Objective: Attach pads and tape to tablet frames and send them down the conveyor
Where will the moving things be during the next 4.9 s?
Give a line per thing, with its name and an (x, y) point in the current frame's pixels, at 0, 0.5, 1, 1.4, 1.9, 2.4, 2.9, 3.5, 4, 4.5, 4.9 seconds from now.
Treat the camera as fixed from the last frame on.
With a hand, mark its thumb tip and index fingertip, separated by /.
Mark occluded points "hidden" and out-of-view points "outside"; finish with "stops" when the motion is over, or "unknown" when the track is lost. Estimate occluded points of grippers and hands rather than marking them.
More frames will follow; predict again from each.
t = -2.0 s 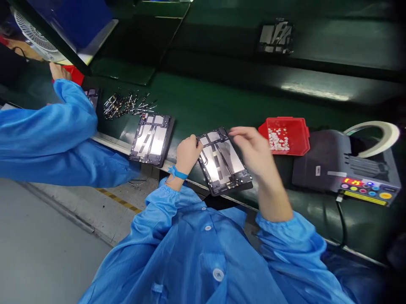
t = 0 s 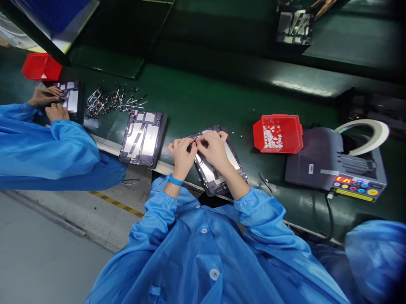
left hand: (192, 144)/(195, 145) (192, 144)/(195, 145) (193, 144)/(195, 146) (193, 144)/(196, 147) (193, 141)/(193, 145) (195, 143)/(195, 146) (192, 141)/(194, 146) (191, 141)/(194, 144) (192, 140)/(192, 144) (192, 144)/(192, 148) (183, 148)/(188, 146)
right hand: (198, 142)/(198, 146) (199, 142)/(199, 145) (198, 143)/(199, 145) (198, 143)/(200, 145) (275, 125)/(271, 122) (197, 138)/(192, 140) (195, 138)/(192, 142) (219, 128)/(215, 130) (287, 128)/(278, 126) (202, 144)/(199, 144) (195, 139)/(197, 143)

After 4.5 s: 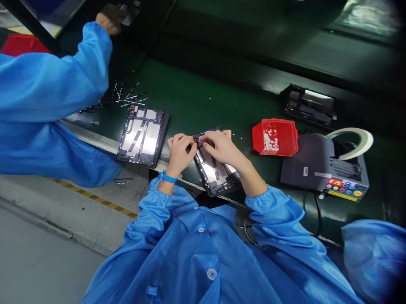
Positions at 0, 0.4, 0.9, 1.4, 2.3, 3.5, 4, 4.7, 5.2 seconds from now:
black tablet frame with silver panels: (217, 162) (215, 164) (215, 164) (217, 164) (219, 164) (217, 164) (220, 157) (206, 160) (209, 167)
small strip of pale tape: hidden hidden hidden hidden hidden hidden hidden (311, 188) (212, 139)
left hand: (195, 144)/(195, 148) (186, 147)/(191, 145) (187, 151)/(194, 147) (190, 154)/(197, 145) (187, 154)/(197, 144) (187, 155)/(197, 144) (188, 152)/(198, 139) (188, 140)/(198, 136) (187, 153)/(198, 144)
right hand: (205, 143)/(202, 144) (198, 138)/(200, 142) (197, 140)/(197, 144) (196, 140)/(197, 143) (196, 137)/(196, 138) (197, 133)/(195, 135) (235, 171)/(233, 168) (353, 187)/(327, 192) (217, 139)/(219, 144)

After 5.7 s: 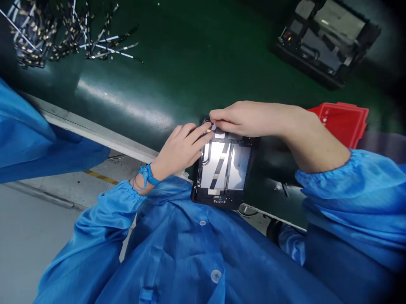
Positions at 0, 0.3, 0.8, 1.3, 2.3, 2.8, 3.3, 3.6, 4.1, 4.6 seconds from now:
black tablet frame with silver panels: (224, 164) (223, 164) (223, 163) (222, 164) (219, 167) (136, 142) (96, 108) stops
black tablet frame with silver panels: (327, 39) (327, 39) (327, 39) (327, 39) (327, 39) (271, 19) outside (269, 86) (230, 175) (237, 175)
left hand: (197, 147)/(213, 135) (197, 147)/(214, 135) (200, 147)/(213, 130) (198, 143)/(212, 130) (193, 197)/(191, 205) (123, 173)/(131, 181) (72, 169)/(80, 177) (182, 118)/(185, 117) (217, 123)/(212, 125) (214, 124)/(213, 130)
right hand: (213, 127)/(216, 130) (212, 128)/(216, 130) (212, 127)/(214, 128) (210, 126)/(214, 127) (202, 107)/(215, 108) outside/(291, 10) outside (293, 66)/(290, 93) (243, 168)/(244, 181) (222, 124)/(213, 127)

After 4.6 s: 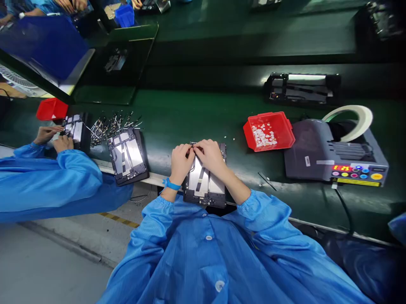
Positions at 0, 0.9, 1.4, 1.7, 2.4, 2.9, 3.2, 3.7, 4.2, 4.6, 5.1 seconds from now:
black tablet frame with silver panels: (206, 175) (204, 172) (204, 173) (204, 170) (202, 175) (202, 174) (204, 173) (200, 172) (199, 174) stops
right hand: (194, 148)/(192, 151) (194, 148)/(195, 152) (197, 148)/(198, 151) (253, 128)/(251, 132) (192, 145)/(191, 149) (193, 144)/(192, 149) (192, 145)/(191, 149) (279, 132)/(274, 131) (271, 128)/(269, 133) (206, 140)/(209, 146) (194, 146)/(198, 148)

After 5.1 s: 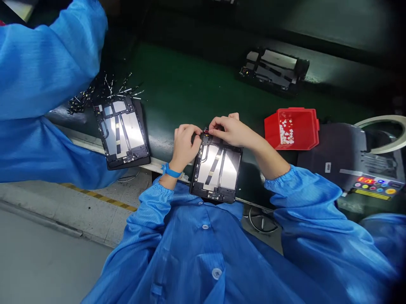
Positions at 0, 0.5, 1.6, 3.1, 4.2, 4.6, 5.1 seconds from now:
black tablet frame with silver panels: (217, 167) (218, 166) (219, 167) (217, 167) (215, 167) (220, 159) (220, 163)
left hand: (195, 137)/(200, 137) (195, 141)/(202, 138) (197, 139)/(205, 135) (198, 138)/(207, 135) (197, 141)/(207, 135) (202, 135)/(218, 129) (204, 147)/(211, 138)
right hand: (208, 131)/(211, 134) (211, 131)/(212, 134) (208, 130)/(214, 137) (211, 135)/(214, 137) (211, 129)/(212, 133) (313, 165)/(291, 172) outside/(388, 210)

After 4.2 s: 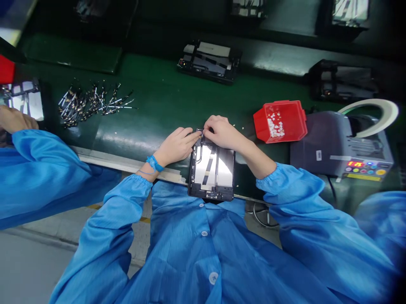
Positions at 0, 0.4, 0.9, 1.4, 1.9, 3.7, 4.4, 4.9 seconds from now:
black tablet frame with silver panels: (213, 167) (211, 159) (214, 162) (216, 166) (217, 165) (211, 174) (112, 146) (112, 140)
black tablet frame with silver panels: (209, 61) (209, 61) (209, 61) (209, 61) (209, 61) (164, 58) (155, 43) (229, 166)
small strip of pale tape: hidden hidden outside (207, 132) (207, 135) hidden hidden hidden
left hand: (193, 144)/(202, 137) (196, 137)/(212, 130) (199, 148)/(206, 139) (198, 150)/(206, 141) (200, 151)/(208, 141) (195, 196)/(196, 206) (96, 166)/(105, 179) (200, 135)/(198, 139)
right hand: (205, 130)/(207, 134) (306, 156)/(287, 165) outside/(385, 195) (206, 132)/(211, 133) (206, 135)/(212, 136) (183, 45)/(189, 45) (163, 32)/(176, 46) (241, 170)/(238, 173)

